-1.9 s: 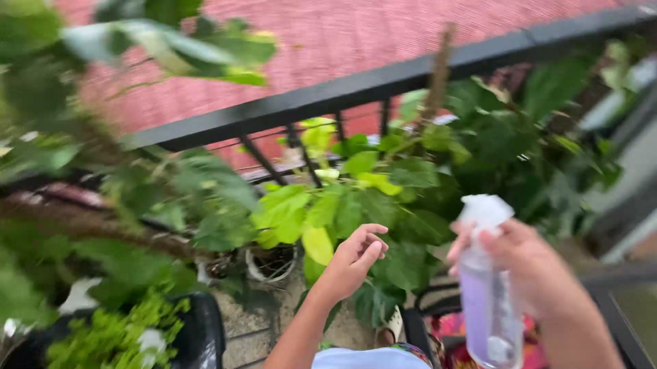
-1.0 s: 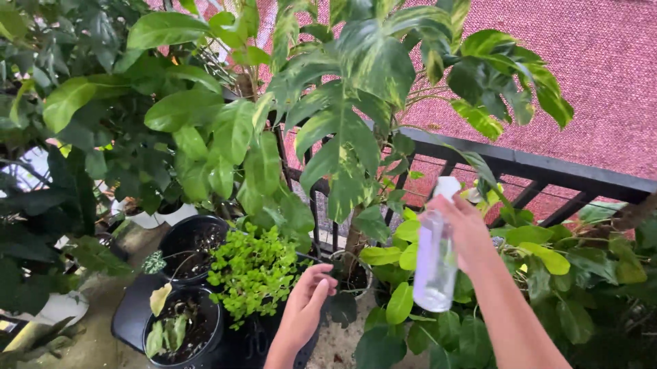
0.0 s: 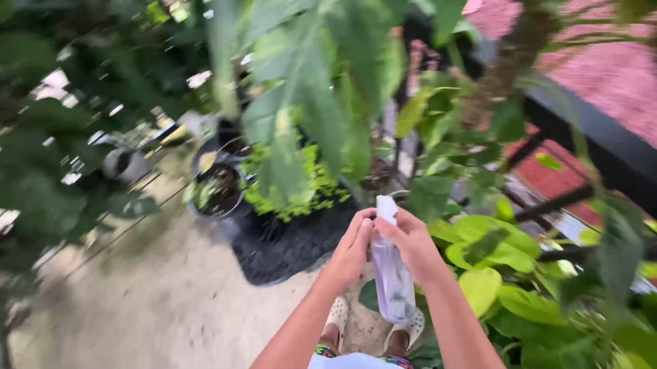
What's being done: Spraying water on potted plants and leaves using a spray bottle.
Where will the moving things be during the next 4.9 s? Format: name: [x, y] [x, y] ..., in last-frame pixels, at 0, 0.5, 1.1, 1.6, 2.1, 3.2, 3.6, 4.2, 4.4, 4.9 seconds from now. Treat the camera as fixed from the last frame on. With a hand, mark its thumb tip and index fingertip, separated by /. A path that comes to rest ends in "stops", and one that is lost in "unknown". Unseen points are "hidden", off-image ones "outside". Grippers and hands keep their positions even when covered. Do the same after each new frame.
clear spray bottle with purple label: [391, 263] [274, 266] [93, 230] [54, 124] [88, 56] [99, 67] [104, 165] [217, 284] outside outside
left hand: [369, 221]/[382, 214] [251, 241]/[263, 225] [69, 214]/[77, 190] [54, 118]/[68, 98] [87, 35]/[92, 30] [104, 57]/outside [107, 163]/[124, 107] [232, 302]/[278, 267] outside unknown
right hand: [383, 221]/[377, 215] [250, 231]/[253, 226] [80, 197]/[87, 190] [35, 103]/[54, 90] [81, 51]/[117, 44] [127, 101]/[153, 98] [172, 195]/[200, 194] [248, 364]/[280, 361] outside outside

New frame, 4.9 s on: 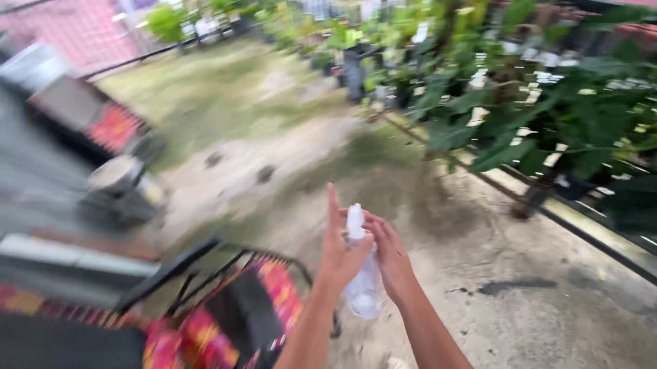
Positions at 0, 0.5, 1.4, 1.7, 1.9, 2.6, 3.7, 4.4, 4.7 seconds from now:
clear spray bottle with purple label: [359, 264] [370, 157] [241, 89] [193, 90] [176, 87] [167, 36] [147, 10] [128, 0] outside
left hand: [365, 238]/[327, 188] [379, 131]/[371, 123] [235, 76]/[230, 79] [182, 80]/[178, 84] [165, 79]/[163, 82] [164, 29]/[162, 30] [148, 5]/[148, 6] outside outside
right hand: [373, 224]/[360, 216] [386, 142]/[372, 151] [244, 68]/[249, 74] [194, 56]/[189, 63] [182, 54]/[178, 62] [178, 14]/[174, 21] outside/[155, 3] outside outside

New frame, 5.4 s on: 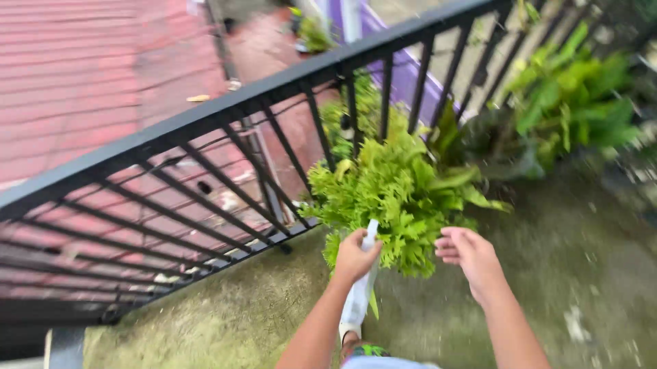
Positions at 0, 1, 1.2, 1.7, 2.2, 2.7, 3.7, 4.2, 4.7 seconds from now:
clear spray bottle with purple label: [360, 277] [436, 214] [464, 192] [539, 150] [559, 99] [569, 85] outside outside outside
left hand: [380, 244]/[371, 237] [457, 193]/[447, 190] [485, 171]/[473, 166] [558, 129]/[546, 128] [577, 82]/[561, 85] [582, 66]/[567, 68] outside outside outside
right hand: [454, 235]/[441, 235] [542, 210]/[528, 210] [623, 196]/[604, 195] outside outside outside/[654, 74] outside outside outside

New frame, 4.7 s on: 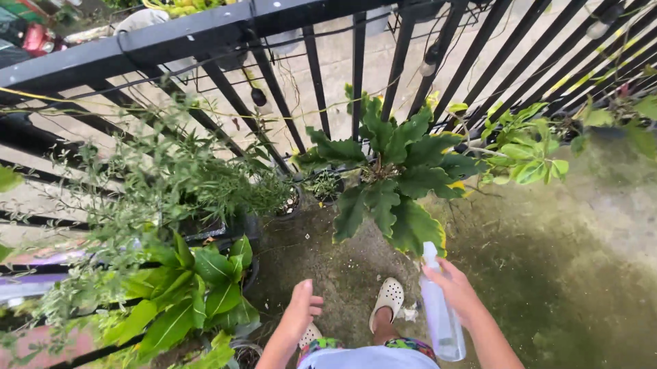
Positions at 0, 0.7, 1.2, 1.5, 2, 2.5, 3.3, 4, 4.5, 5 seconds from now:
clear spray bottle with purple label: [440, 304] [492, 241] [614, 13] outside outside outside outside outside outside outside
left hand: [308, 284]/[314, 281] [367, 240]/[369, 237] outside outside outside outside outside outside outside outside
right hand: [427, 268]/[429, 260] [483, 207]/[477, 205] outside outside outside outside outside outside outside outside

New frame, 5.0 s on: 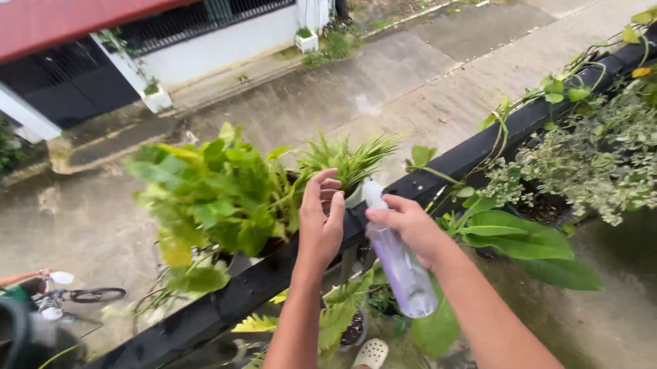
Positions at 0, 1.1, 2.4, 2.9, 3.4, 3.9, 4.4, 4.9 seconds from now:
clear spray bottle with purple label: [397, 253] outside outside outside outside outside outside outside
left hand: [337, 194]/[331, 172] outside outside outside outside outside outside outside
right hand: [370, 212]/[364, 207] outside outside outside outside outside outside outside

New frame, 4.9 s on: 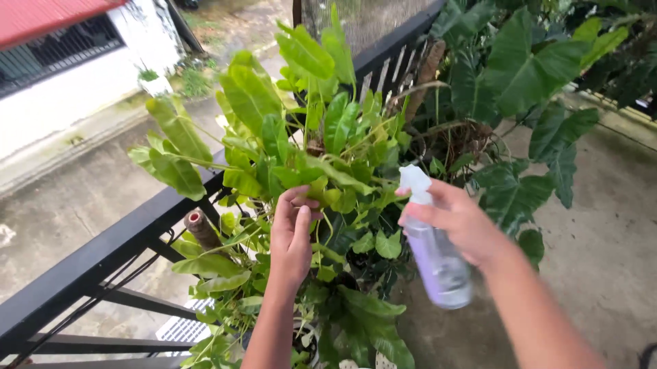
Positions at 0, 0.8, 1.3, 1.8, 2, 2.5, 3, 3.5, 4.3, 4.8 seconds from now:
clear spray bottle with purple label: [433, 241] [419, 221] [423, 226] [421, 217] [412, 221] [450, 216] [468, 217] [450, 173] [450, 133] [440, 114]
left hand: [304, 206]/[306, 188] [314, 191]/[312, 175] [341, 206]/[340, 198] [296, 175]/[295, 152] [322, 190]/[315, 165] [361, 209]/[341, 183] [395, 234]/[374, 212] [405, 188]/[380, 157] [480, 139]/[434, 123] [396, 138]/[383, 104]
right hand: [409, 211]/[400, 197] [403, 189]/[388, 182] [409, 190]/[394, 184] [400, 187]/[388, 175] [391, 189]/[381, 183] [429, 194]/[415, 192] [451, 192]/[429, 190] [439, 130]/[421, 131] [426, 101]/[410, 85] [426, 73]/[391, 63]

